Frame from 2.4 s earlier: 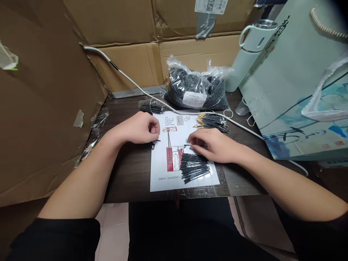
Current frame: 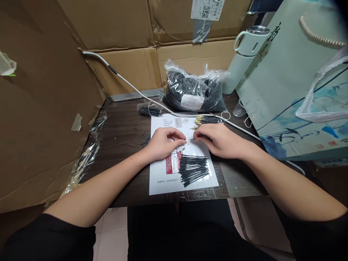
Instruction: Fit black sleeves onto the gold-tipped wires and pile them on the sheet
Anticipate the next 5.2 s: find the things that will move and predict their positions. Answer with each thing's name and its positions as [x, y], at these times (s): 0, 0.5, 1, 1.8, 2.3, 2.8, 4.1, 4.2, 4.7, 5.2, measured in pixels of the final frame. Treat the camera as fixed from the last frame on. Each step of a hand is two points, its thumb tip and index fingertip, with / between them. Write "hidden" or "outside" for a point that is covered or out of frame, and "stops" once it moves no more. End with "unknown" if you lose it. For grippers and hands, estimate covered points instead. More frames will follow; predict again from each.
thin black wire: [193, 139] [192, 139] [191, 140] [190, 140] [190, 140] [190, 140] [188, 149] [188, 151] hidden hidden
short black sleeve: [185, 141] [186, 140] [187, 141] [188, 140] [188, 140] [188, 140] [184, 148] [184, 151] hidden hidden
left hand: [187, 142]/[185, 140] [187, 143]/[186, 141] [188, 143]/[187, 142] [189, 144]/[187, 141] [188, 143]/[187, 141] [188, 144]/[186, 141] [154, 143]/[156, 143] [151, 144]/[154, 144] [152, 143]/[150, 144] [166, 147]/[165, 146]
right hand: [199, 138]/[198, 142] [199, 139]/[197, 143] [196, 141]/[194, 143] [195, 140]/[192, 142] [197, 140]/[193, 142] [196, 140]/[193, 142] [193, 152]/[190, 152] [193, 154]/[190, 155] [200, 140]/[202, 141] [207, 132]/[209, 135]

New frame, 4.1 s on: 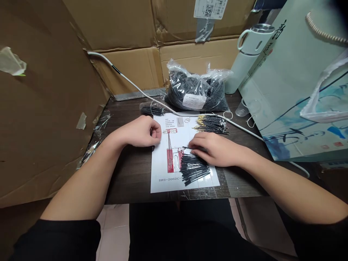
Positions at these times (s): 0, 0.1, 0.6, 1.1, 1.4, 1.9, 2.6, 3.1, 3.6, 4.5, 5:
thin black wire: hidden hidden hidden hidden [199, 129] [194, 138] [195, 138] [193, 138] stops
short black sleeve: hidden hidden hidden [168, 140] [187, 140] [187, 138] stops
left hand: [156, 141]/[157, 142] [153, 142]/[155, 142] [153, 142]/[152, 142] [168, 146]/[167, 144] [190, 143]/[187, 141] [189, 140]/[187, 138] [190, 140]/[187, 137] [191, 141]/[188, 138] stops
right hand: [194, 151]/[191, 151] [194, 153]/[191, 154] [201, 139]/[203, 140] [209, 131]/[210, 134] [204, 131]/[204, 134] [198, 140]/[199, 142] [198, 139]/[200, 141] [196, 139]/[196, 142] stops

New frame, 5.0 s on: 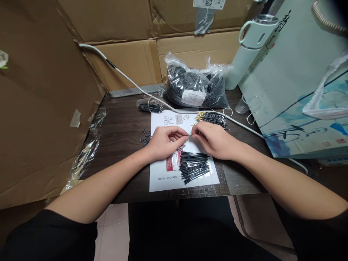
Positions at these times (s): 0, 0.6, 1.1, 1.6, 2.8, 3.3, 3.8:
thin black wire: [191, 136] [191, 135] [191, 135] [189, 146] [193, 151] stops
thin black wire: hidden hidden hidden hidden [199, 126] [192, 132] [191, 132]
short black sleeve: [189, 136] [189, 135] [189, 135] [184, 145] hidden hidden hidden
short black sleeve: hidden hidden hidden hidden hidden [155, 145] [182, 132]
left hand: [190, 140]/[188, 137] [190, 140]/[188, 138] [190, 141]/[188, 137] [154, 140]/[154, 140] [149, 148]/[148, 148] [148, 147]/[149, 149] [184, 137]/[183, 130]
right hand: [196, 136]/[196, 138] [196, 136]/[196, 138] [196, 136]/[196, 138] [193, 145]/[194, 148] [204, 130]/[206, 133] [198, 134]/[198, 136] [198, 132]/[195, 134]

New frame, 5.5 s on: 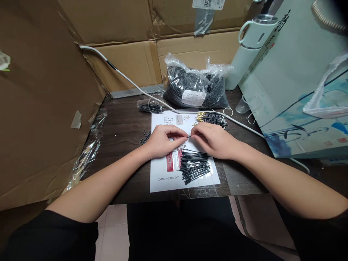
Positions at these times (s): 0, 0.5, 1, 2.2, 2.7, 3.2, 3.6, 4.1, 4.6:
bunch of sleeved black wires: [195, 166] [195, 166] [195, 166] [195, 167] [190, 164] [188, 160] [188, 159] [189, 154] [196, 131]
clear plastic cup of wires: [150, 107] [150, 107] [150, 107] [150, 107] [150, 107] [150, 107] [146, 104] [146, 106] [163, 119]
thin black wire: [191, 136] [190, 136] [190, 146] hidden hidden hidden hidden hidden hidden
short black sleeve: [189, 136] [186, 136] [186, 146] hidden hidden hidden hidden hidden hidden
left hand: [188, 140]/[188, 138] [180, 142]/[186, 133] [176, 125]/[177, 125] [161, 131]/[164, 130] [154, 117]/[156, 117] [139, 110]/[140, 102] [149, 117]/[150, 97] [152, 116]/[150, 101] [168, 128]/[168, 113]
right hand: [195, 137]/[194, 139] [195, 136]/[195, 138] [193, 146]/[193, 147] [202, 173]/[194, 159] [197, 163]/[192, 158] [194, 156]/[193, 158] [193, 156]/[193, 157] [196, 152]/[193, 154] [198, 140]/[195, 136]

